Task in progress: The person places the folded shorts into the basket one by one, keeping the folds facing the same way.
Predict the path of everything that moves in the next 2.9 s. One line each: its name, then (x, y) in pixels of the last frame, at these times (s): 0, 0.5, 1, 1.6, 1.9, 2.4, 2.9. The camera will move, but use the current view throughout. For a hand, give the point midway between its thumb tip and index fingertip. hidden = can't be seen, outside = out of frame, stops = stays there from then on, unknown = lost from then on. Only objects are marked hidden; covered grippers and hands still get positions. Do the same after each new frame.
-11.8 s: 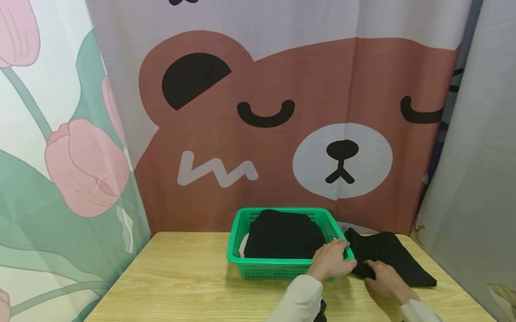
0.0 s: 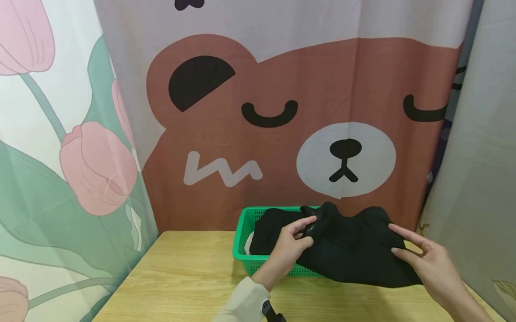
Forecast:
black folded shorts: (359, 246) (322, 230) (305, 224) (295, 227) (294, 230) stops
left hand: (317, 230) (290, 216) (276, 212) (270, 216) (269, 219) (267, 225) (267, 224)
right hand: (391, 234) (357, 217) (339, 211) (324, 215) (323, 220) (325, 229) (322, 228)

